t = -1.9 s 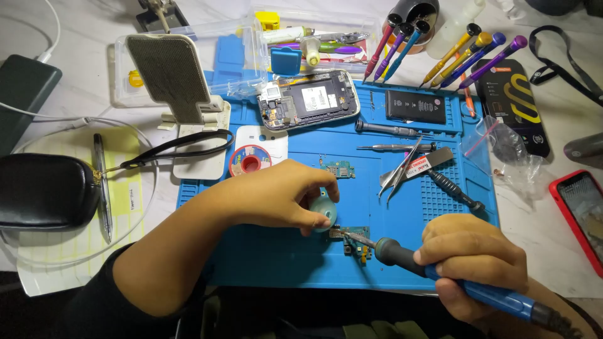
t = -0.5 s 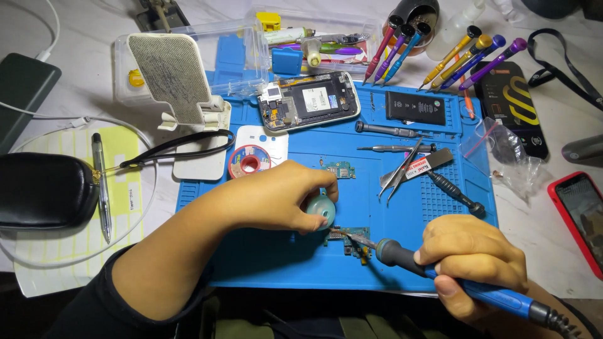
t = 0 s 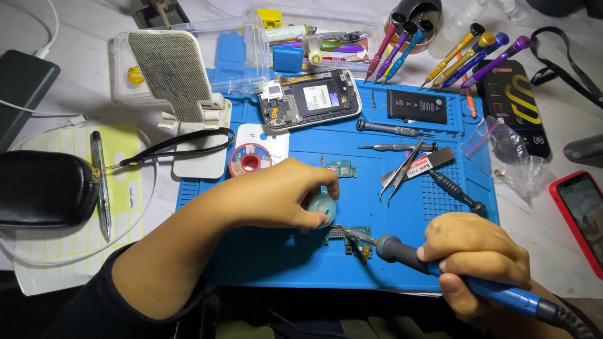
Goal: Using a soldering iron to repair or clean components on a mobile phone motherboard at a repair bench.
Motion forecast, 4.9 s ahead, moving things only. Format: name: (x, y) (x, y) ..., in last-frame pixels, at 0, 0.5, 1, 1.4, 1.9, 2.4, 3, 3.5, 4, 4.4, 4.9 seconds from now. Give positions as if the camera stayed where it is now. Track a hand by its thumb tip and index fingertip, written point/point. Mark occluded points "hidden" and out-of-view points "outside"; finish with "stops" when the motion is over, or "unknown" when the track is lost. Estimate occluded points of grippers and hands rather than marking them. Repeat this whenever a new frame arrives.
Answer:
blue and grey soldering iron: (430, 266) (427, 266) (425, 266) (429, 267) (429, 267) (428, 266) (429, 264) (429, 265) (438, 258) (434, 258) (439, 261)
right hand: (448, 273)/(442, 267) (443, 274)/(437, 268) (441, 270)/(437, 267) (448, 272)/(443, 268) (445, 271)/(440, 267) (445, 271)/(440, 267) (448, 270)/(443, 266) (444, 269)/(442, 266) (457, 262)/(452, 258) (452, 260)/(449, 257) (458, 267)/(452, 260)

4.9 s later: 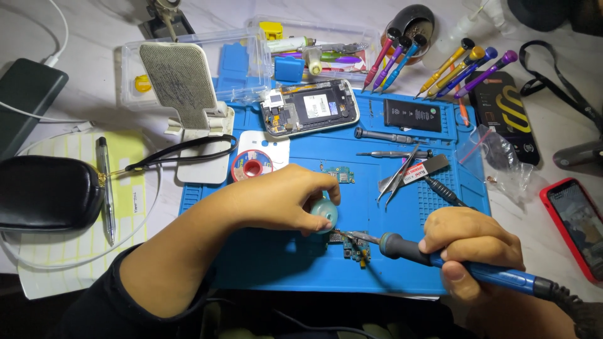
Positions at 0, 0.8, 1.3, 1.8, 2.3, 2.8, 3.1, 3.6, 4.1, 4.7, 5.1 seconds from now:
blue and grey soldering iron: (432, 258) (442, 260) (447, 263) (449, 258) (451, 255) (458, 261) (462, 262) (458, 266) (455, 272) (451, 265) (448, 265)
teal desoldering wick spool: (323, 215) (334, 206) (338, 191) (334, 170) (332, 170) (336, 201) (335, 207) (329, 210) (329, 213) stops
left hand: (321, 225)/(333, 209) (333, 217)/(346, 197) (340, 205)/(350, 184) (338, 178)/(347, 157) (337, 177)/(345, 156) (340, 214)/(348, 193) (337, 224)/(348, 199) (331, 230)/(340, 203) (327, 228)/(343, 202) (328, 233)/(340, 205) (330, 236)/(338, 209)
right hand: (450, 263)/(445, 256) (462, 266)/(455, 259) (471, 270)/(463, 266) (471, 262)/(463, 258) (473, 257)/(461, 257) (480, 268)/(468, 265) (485, 275)/(474, 270) (476, 282)/(466, 275) (473, 285)/(465, 279) (470, 283)/(466, 272) (469, 282)/(463, 273)

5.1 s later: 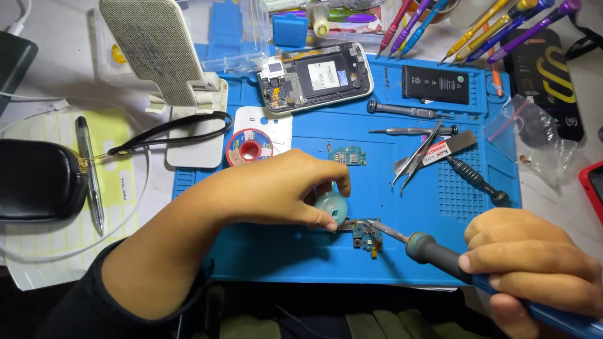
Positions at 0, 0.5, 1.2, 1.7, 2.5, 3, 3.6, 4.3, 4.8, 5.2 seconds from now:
blue and grey soldering iron: (473, 274) (450, 272) (450, 269) (457, 271) (451, 269) (451, 271) (449, 272) (453, 273) (455, 275) (450, 279)
right hand: (499, 297)/(491, 284) (468, 285)/(464, 275) (465, 277)/(462, 272) (479, 281)/(473, 273) (467, 278)/(464, 273) (467, 281)/(464, 276) (465, 281)/(460, 274) (469, 283)/(464, 275) (469, 287)/(464, 278) (463, 293)/(460, 283)

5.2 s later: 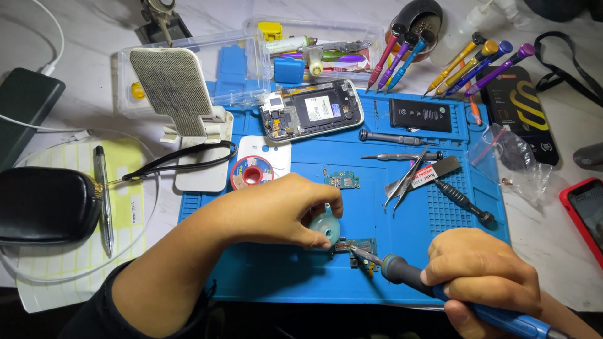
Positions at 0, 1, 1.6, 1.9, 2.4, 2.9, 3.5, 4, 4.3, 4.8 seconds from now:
right hand: (448, 301)/(446, 291) (462, 289)/(459, 284) (454, 294)/(448, 286) (452, 289)/(447, 284) (447, 297)/(441, 292) (449, 298)/(444, 290) (448, 294)/(446, 289) (447, 294)/(446, 289) (456, 292)/(454, 286) (448, 291)/(448, 285)

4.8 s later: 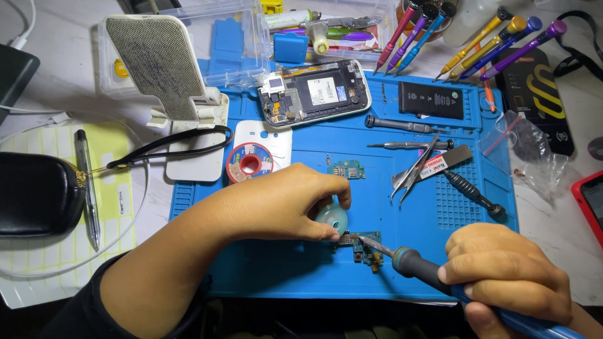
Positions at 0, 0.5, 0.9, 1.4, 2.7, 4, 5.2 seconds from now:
blue and grey soldering iron: (454, 288) (454, 289) (457, 290) (456, 290) (459, 294) (484, 305) (454, 287)
teal desoldering wick spool: (331, 221) (330, 221) (330, 221) (330, 221) (330, 222) (339, 170) (274, 143)
left hand: (334, 241)/(343, 215) (334, 240)/(342, 214) (333, 239)/(342, 215) (332, 239)/(341, 215) (332, 242)/(339, 216) (349, 188)/(364, 152) (273, 139)/(291, 127)
right hand: (469, 298)/(468, 291) (471, 298)/(470, 291) (475, 299)/(472, 292) (469, 301)/(469, 294) (475, 298)/(472, 293) outside/(506, 325) (448, 301)/(449, 286)

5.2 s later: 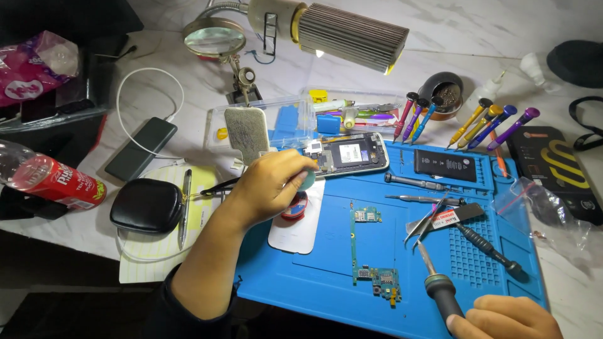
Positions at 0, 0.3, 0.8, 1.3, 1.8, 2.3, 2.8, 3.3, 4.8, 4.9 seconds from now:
blue and grey soldering iron: (456, 325) (456, 325) (453, 327) (450, 324) (447, 322) (445, 316) (451, 321) (459, 325) (451, 319) (451, 319)
teal desoldering wick spool: (304, 179) (316, 181) (316, 191) (318, 195) (316, 189) (314, 191) (321, 207) (326, 210) stops
red solder wire spool: (294, 206) (294, 206) (294, 206) hidden hidden hidden hidden hidden (300, 219) (301, 219)
left hand: (303, 176)/(316, 169) (317, 182)/(324, 171) (312, 176)/(314, 168) (315, 198)/(308, 194) (323, 201)/(304, 191) (297, 220)/(301, 197) (292, 219)/(305, 217) (309, 243)/(305, 209) (302, 193)/(314, 187) (303, 196)/(312, 190)
right hand: outside/(449, 321) (450, 334)/(449, 322) (446, 338)/(444, 325) (445, 333)/(442, 325) (442, 337)/(442, 318) (440, 328)/(439, 312) (442, 337)/(445, 307) (457, 334)/(453, 314) outside/(447, 310) outside/(447, 311)

